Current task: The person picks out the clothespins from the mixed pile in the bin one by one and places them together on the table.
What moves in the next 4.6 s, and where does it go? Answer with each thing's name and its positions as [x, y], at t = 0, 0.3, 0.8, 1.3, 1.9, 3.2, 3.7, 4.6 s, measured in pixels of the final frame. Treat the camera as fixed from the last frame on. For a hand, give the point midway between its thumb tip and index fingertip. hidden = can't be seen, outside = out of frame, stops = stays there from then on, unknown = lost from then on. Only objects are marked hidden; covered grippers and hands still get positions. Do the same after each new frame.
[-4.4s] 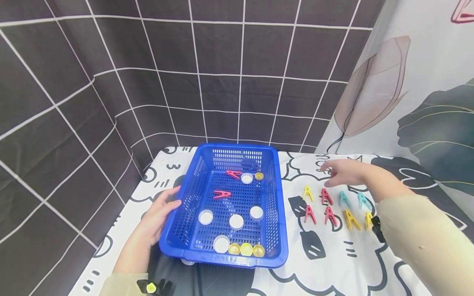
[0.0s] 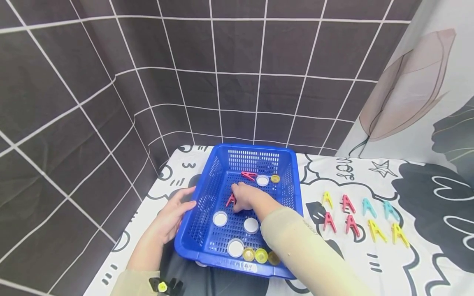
red clothespin: [231, 200] [232, 200] [236, 193] [242, 178] [263, 169] [318, 175] [326, 195] [332, 231]
right hand: [237, 203] [237, 202] [241, 196] [246, 180] [268, 172] [320, 178] [329, 198] [337, 236]

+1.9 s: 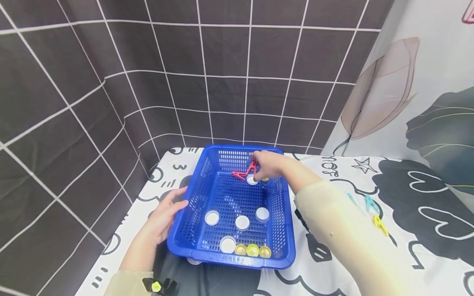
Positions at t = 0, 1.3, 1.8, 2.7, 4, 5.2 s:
red clothespin: [252, 167] [303, 171] [311, 190] [317, 224] [318, 238] [318, 237]
right hand: [256, 170] [306, 174] [315, 193] [322, 228] [323, 240] [310, 205]

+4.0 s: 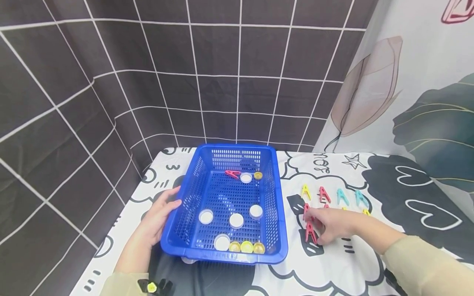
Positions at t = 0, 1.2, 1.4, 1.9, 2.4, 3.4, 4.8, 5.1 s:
red clothespin: [232, 173] [232, 173] [232, 173] [232, 173] [232, 173] [229, 172] [228, 172] [221, 179]
right hand: [315, 235] [302, 201] [297, 190] [278, 176] [249, 173] [231, 177] [231, 178] [224, 183]

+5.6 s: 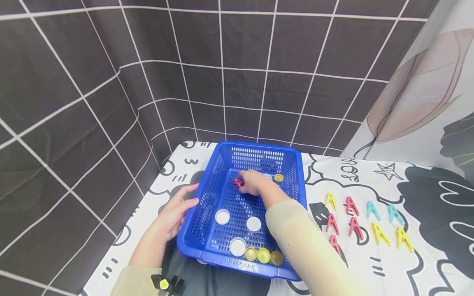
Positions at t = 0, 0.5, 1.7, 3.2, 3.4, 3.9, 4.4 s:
red clothespin: [238, 183] [237, 186] [235, 191] [259, 169] [265, 168] [284, 168] [313, 178]
right hand: [241, 184] [239, 188] [236, 195] [259, 171] [266, 171] [284, 171] [314, 183]

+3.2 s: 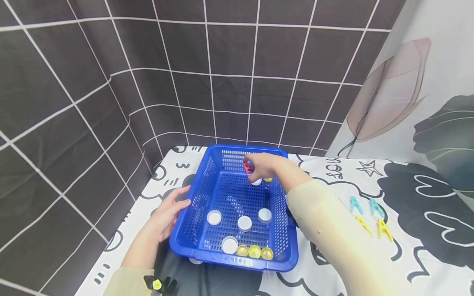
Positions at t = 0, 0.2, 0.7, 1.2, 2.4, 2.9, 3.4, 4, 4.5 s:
red clothespin: [248, 169] [254, 168] [271, 167] [298, 176] [340, 227] [344, 236] [343, 240] stops
right hand: [248, 171] [254, 171] [271, 170] [299, 180] [341, 232] [344, 242] [343, 248] [343, 248] [345, 243]

